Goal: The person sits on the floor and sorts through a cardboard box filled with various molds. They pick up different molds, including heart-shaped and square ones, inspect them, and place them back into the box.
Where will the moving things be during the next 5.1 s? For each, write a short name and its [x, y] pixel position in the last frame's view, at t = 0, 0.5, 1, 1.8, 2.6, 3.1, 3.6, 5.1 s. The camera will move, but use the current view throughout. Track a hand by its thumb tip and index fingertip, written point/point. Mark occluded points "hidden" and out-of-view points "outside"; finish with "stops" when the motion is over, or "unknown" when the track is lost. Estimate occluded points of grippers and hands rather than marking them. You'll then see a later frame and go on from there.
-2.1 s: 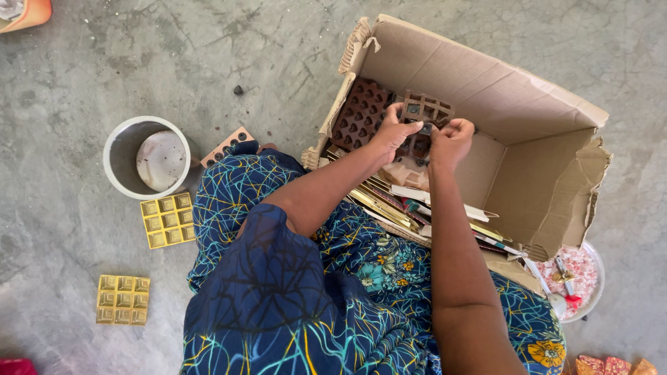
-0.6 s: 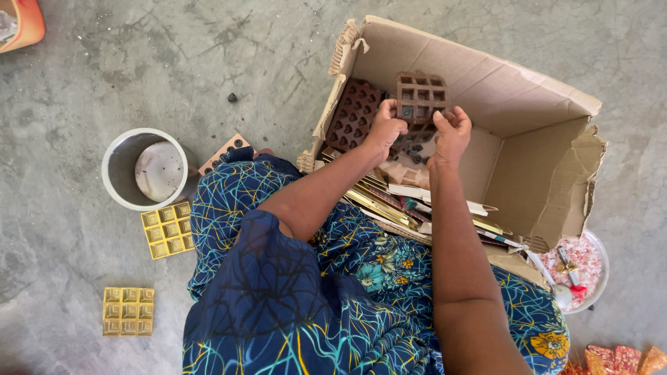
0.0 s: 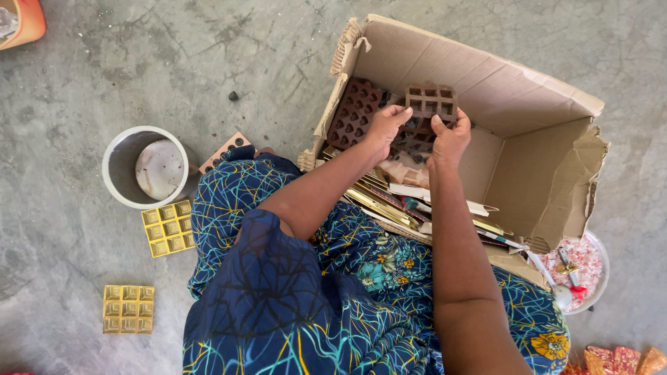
brown square-cavity silicone mold: [429, 108] [424, 104] [419, 104] [429, 113] [422, 115] [420, 111] [420, 109] [413, 101]
left hand: [411, 110]/[411, 114] [406, 108]/[407, 110] [402, 106]/[404, 107] [420, 121]/[416, 115] [406, 108]/[409, 105] [405, 106]/[410, 102] [404, 106]/[406, 102] [406, 105]/[406, 95]
right hand: [434, 116]/[449, 105] [428, 117]/[439, 106] [428, 115]/[436, 107] [439, 114]/[440, 112] [427, 121]/[432, 112] [430, 119]/[433, 108] [428, 118]/[431, 106] [444, 110]/[423, 109]

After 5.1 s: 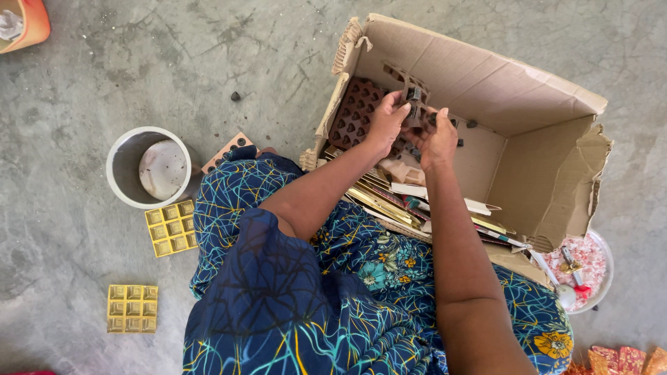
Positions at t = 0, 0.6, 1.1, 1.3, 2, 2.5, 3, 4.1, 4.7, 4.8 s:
brown square-cavity silicone mold: [415, 101] [424, 106] [422, 111] [419, 105] [430, 109] [456, 124] [469, 134] [472, 131] [462, 132] [461, 132]
left hand: [408, 105]/[408, 95] [406, 104]/[406, 93] [400, 112]/[392, 102] [397, 113]/[391, 103] [401, 108]/[397, 101] [401, 112]/[411, 97] [406, 116]/[418, 105] [399, 116]/[389, 101] [391, 118]/[388, 120] [392, 118]/[389, 119]
right hand: [445, 109]/[425, 109] [452, 111]/[445, 115] [434, 113]/[434, 112] [430, 116]/[432, 107] [427, 126]/[437, 104] [433, 122]/[436, 110] [424, 118]/[426, 112] [423, 121]/[430, 113] [414, 128]/[427, 118] [414, 129]/[427, 118]

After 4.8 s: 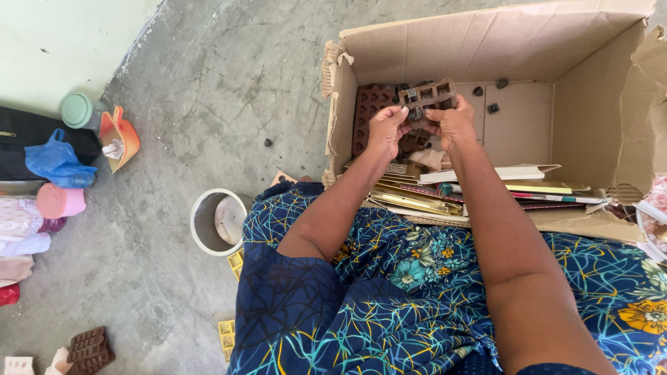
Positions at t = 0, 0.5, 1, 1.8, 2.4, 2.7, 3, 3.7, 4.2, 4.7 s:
brown square-cavity silicone mold: [426, 101] [424, 98] [423, 94] [460, 101] [439, 50] [434, 144] stops
brown square-cavity silicone mold: [414, 140] [414, 140] [414, 140] [414, 140] [414, 140] [414, 140] [414, 140] [418, 111] [403, 114] [403, 118]
left hand: [405, 108]/[403, 110] [405, 109]/[406, 108] [401, 107]/[403, 104] [401, 106]/[403, 102] [400, 106]/[402, 103] [398, 106]/[401, 103] [394, 106]/[397, 103] [392, 100]/[394, 96] [396, 94]/[400, 106] [405, 99]/[399, 90]
right hand: [427, 110]/[439, 95] [435, 108]/[448, 93] [458, 100]/[465, 93] [505, 118]/[512, 109] [509, 93]/[515, 83] [517, 90]/[522, 77] [454, 109]/[453, 102] [431, 113]/[430, 106] [439, 100]/[429, 101] [447, 121]/[449, 108]

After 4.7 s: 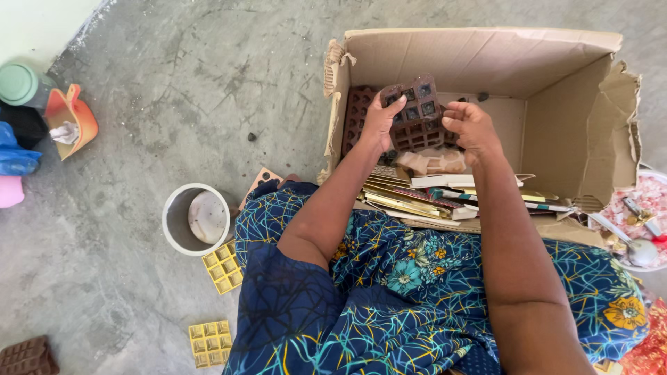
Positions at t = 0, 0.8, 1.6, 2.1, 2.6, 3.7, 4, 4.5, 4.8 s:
brown square-cavity silicone mold: [414, 115] [411, 127] [411, 125] [408, 119] [409, 128] [404, 127] [408, 123] [411, 113] [416, 117]
left hand: [405, 98]/[398, 89] [396, 95]/[388, 88] [395, 94]/[388, 87] [390, 95]/[384, 89] [393, 98]/[386, 93] [386, 96]/[377, 90] [389, 95]/[380, 88] [405, 98]/[399, 88] [406, 98]/[401, 89]
right hand: [445, 121]/[447, 109] [429, 114]/[429, 98] [427, 110]/[427, 103] [421, 120]/[424, 100] [425, 118]/[424, 104] [435, 108]/[432, 100] [457, 98]/[448, 96] [433, 102]/[428, 99] [436, 103]/[432, 99]

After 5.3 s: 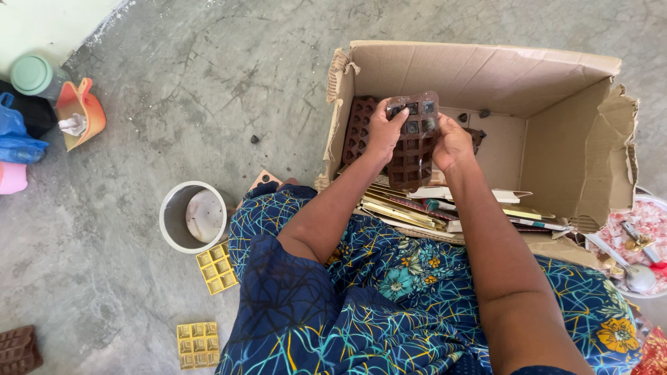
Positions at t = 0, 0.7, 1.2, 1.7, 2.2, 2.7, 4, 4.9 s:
brown square-cavity silicone mold: [413, 138] [406, 122] [411, 124] [412, 128] [413, 127] [415, 126] [413, 133] [411, 131]
left hand: [407, 110]/[403, 101] [398, 108]/[392, 101] [401, 108]/[396, 99] [406, 111]/[405, 107] [404, 112]/[402, 107] [410, 114]/[410, 110] [408, 118]/[405, 118] [405, 114]/[403, 113]
right hand: [439, 115]/[432, 112] [418, 123]/[428, 113] [436, 113]/[442, 104] [434, 116]/[428, 112] [443, 105]/[431, 108] [428, 117]/[430, 115] [427, 120]/[441, 113] [430, 114]/[432, 104]

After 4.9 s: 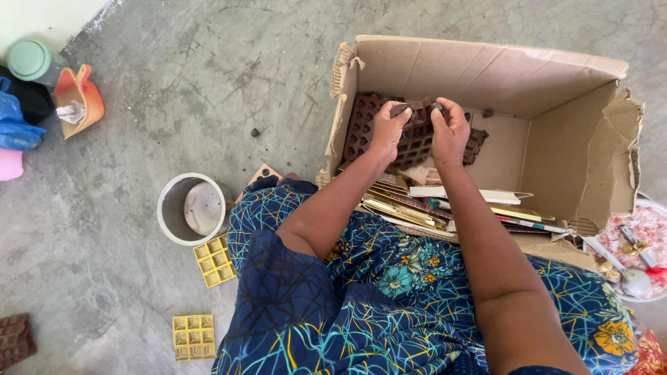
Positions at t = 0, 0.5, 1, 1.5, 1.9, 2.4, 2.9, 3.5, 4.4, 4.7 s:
right hand: [435, 110]/[437, 100] [421, 123]/[430, 111] [433, 115]/[444, 108] [429, 119]/[437, 111] [426, 122]/[437, 103] [421, 125]/[425, 110] [435, 118]/[454, 102] [429, 116]/[438, 108] [414, 122]/[422, 105] [432, 119]/[444, 102]

